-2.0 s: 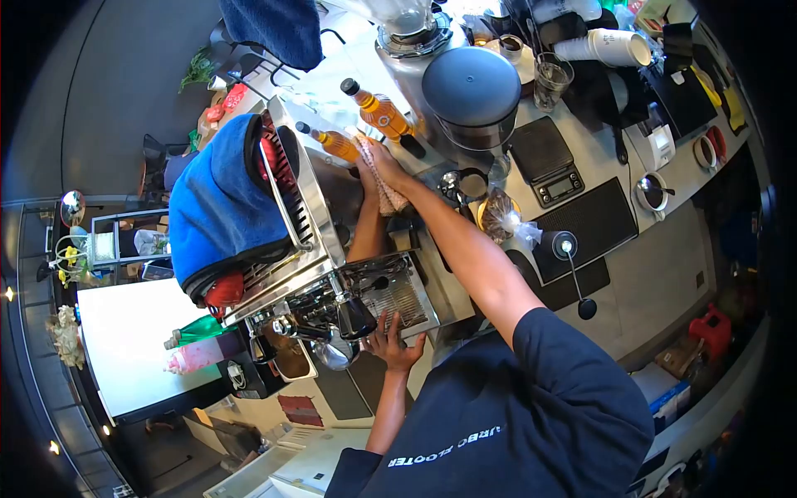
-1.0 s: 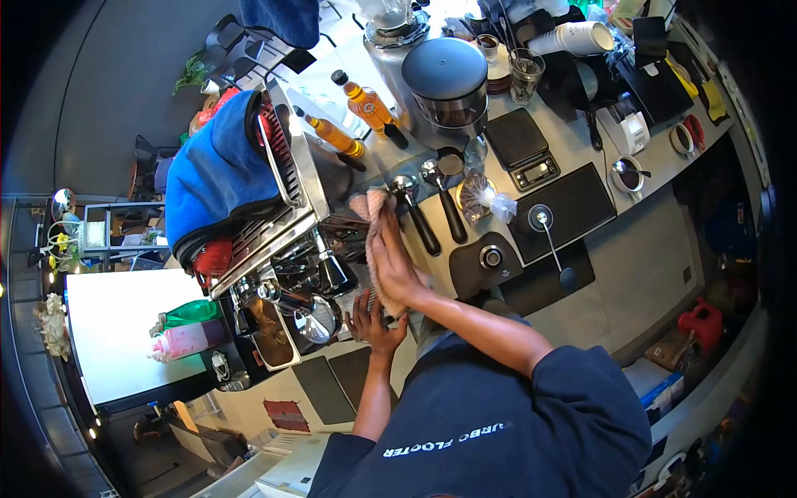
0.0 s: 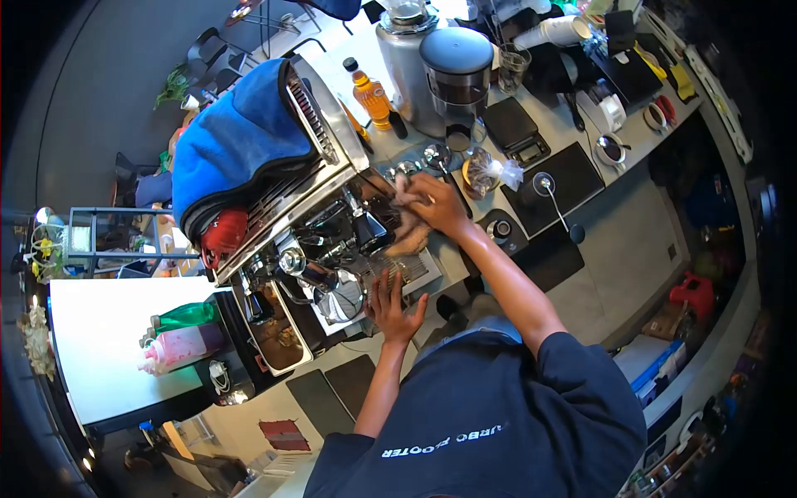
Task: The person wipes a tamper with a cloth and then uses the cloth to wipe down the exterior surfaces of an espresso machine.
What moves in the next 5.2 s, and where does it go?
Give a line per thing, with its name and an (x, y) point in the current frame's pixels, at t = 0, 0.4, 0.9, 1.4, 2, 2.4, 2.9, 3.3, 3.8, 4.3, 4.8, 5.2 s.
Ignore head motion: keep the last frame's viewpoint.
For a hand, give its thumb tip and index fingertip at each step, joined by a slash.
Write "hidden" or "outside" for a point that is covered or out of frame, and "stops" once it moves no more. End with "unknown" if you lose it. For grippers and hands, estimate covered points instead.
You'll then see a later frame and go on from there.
pink cleaning cloth: (407, 224) (407, 227) (416, 221) (412, 253) (421, 257) (438, 294) (427, 268) (434, 297) (393, 340) (350, 383) (343, 404) (365, 408)
left hand: (424, 293)/(397, 271) (427, 298)/(402, 276) (429, 302)/(405, 278) (428, 301)/(404, 277) (429, 302)/(406, 277) (427, 303)/(405, 277) (427, 305)/(405, 277) (425, 307)/(402, 281) (390, 345)/(382, 334) (340, 374)/(348, 371) (325, 399)/(333, 401) (346, 407)/(353, 407)
right hand: (412, 202)/(410, 193) (417, 209)/(416, 201) (420, 216)/(421, 209) (419, 242)/(417, 219) (417, 229)/(412, 219) (441, 272)/(432, 258) (426, 240)/(420, 228) (445, 273)/(439, 268) (398, 343)/(398, 339) (338, 380)/(327, 373) (329, 394)/(329, 386) (355, 397)/(356, 389)

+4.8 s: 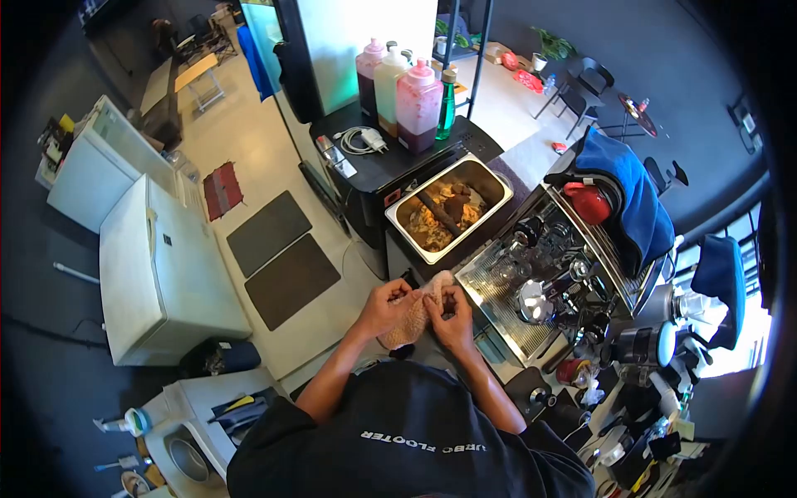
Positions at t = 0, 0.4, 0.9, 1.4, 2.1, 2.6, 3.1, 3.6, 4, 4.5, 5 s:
pink cleaning cloth: (415, 316) (416, 341) (409, 381) (429, 385) (441, 375) (413, 338) (434, 356) (506, 346) (492, 316) (467, 284) (495, 329)
left hand: (416, 295)/(410, 302) (415, 321)/(411, 326) (402, 362)/(400, 365) (430, 379)/(418, 382) (448, 362)/(433, 367) (422, 326)/(415, 325) (426, 345)/(430, 342) (467, 329)/(477, 319) (445, 291)/(449, 274) stops
right hand: (427, 301)/(436, 299) (429, 328)/(439, 329) (415, 358)/(424, 353) (439, 358)/(446, 355) (460, 351)/(465, 350) (437, 322)/(443, 324) (463, 363)/(463, 365) (519, 359)/(525, 361) (482, 319)/(486, 316) (459, 292)/(464, 284) (492, 329)/(496, 323)

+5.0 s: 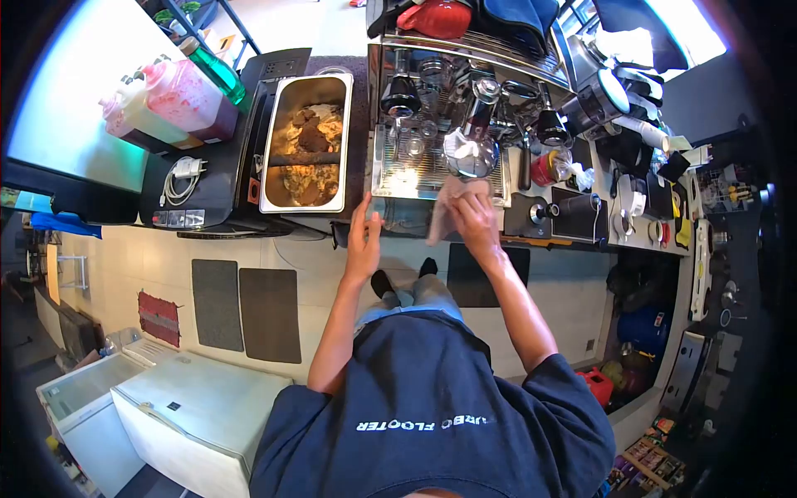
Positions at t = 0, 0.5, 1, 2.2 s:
pink cleaning cloth: (453, 205) (407, 197) (483, 204) (493, 208)
right hand: (450, 208)/(449, 200) (408, 203)/(408, 197) (479, 211)/(479, 206) (511, 203)/(513, 198)

